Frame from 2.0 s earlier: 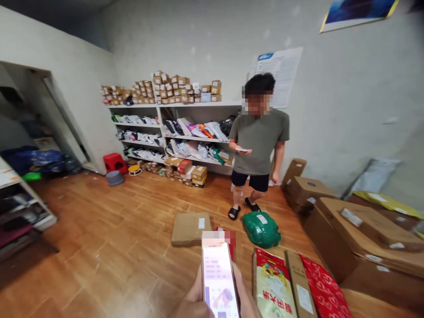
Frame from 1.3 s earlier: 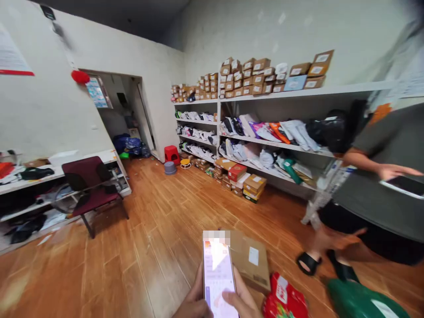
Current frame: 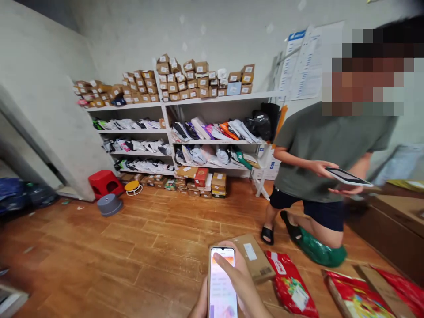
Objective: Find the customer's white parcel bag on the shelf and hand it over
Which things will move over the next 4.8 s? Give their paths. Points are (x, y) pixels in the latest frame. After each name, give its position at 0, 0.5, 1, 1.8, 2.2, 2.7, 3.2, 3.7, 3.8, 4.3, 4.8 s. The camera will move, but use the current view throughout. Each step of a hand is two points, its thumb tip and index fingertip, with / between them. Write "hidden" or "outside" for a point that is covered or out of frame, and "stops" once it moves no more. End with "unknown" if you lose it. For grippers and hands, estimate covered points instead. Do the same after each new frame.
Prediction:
smartphone: (223, 284) (229, 283) (230, 274) (235, 282) (239, 289) (242, 294) (242, 301) (242, 305) (243, 305) (242, 305) (241, 300)
left hand: (214, 291)/(222, 270) (218, 310)/(224, 268) (222, 293)/(228, 257) (226, 311)/(219, 255) outside/(222, 259) outside/(226, 262) outside/(223, 267) outside/(224, 268) outside/(230, 273) outside/(236, 273) outside/(226, 266)
right hand: (215, 250)/(219, 247) (233, 252)/(231, 249) (238, 256)/(233, 247) (241, 297)/(235, 261) (251, 292)/(236, 267) (244, 315)/(239, 274) outside/(240, 279) (254, 298)/(240, 274) (256, 284)/(241, 272) (263, 286)/(249, 278) (253, 280)/(240, 272)

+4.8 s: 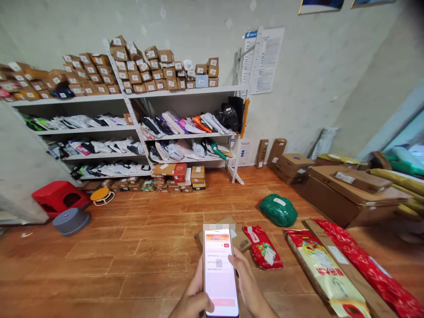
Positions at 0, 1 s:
smartphone: (220, 271) (214, 262)
left hand: (208, 313)/(206, 248) (204, 293)/(200, 245)
right hand: (228, 252)/(218, 249) (223, 262)/(217, 247)

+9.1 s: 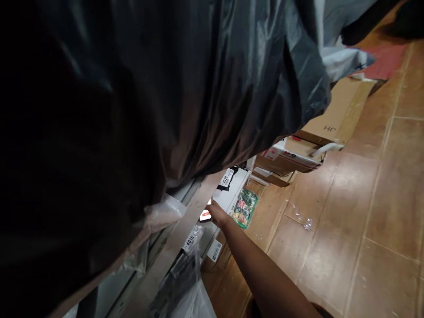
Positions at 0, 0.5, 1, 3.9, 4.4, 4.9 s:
smartphone: (206, 211) (237, 197) hidden hidden hidden hidden
right hand: (197, 200)/(195, 202) (240, 193)/(227, 199) unknown

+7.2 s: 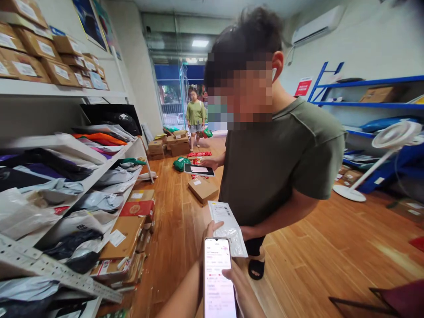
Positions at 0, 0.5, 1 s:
smartphone: (218, 279) (223, 243) (207, 184)
right hand: (221, 265)/(215, 253) (229, 237)/(222, 233) (216, 180)/(210, 182)

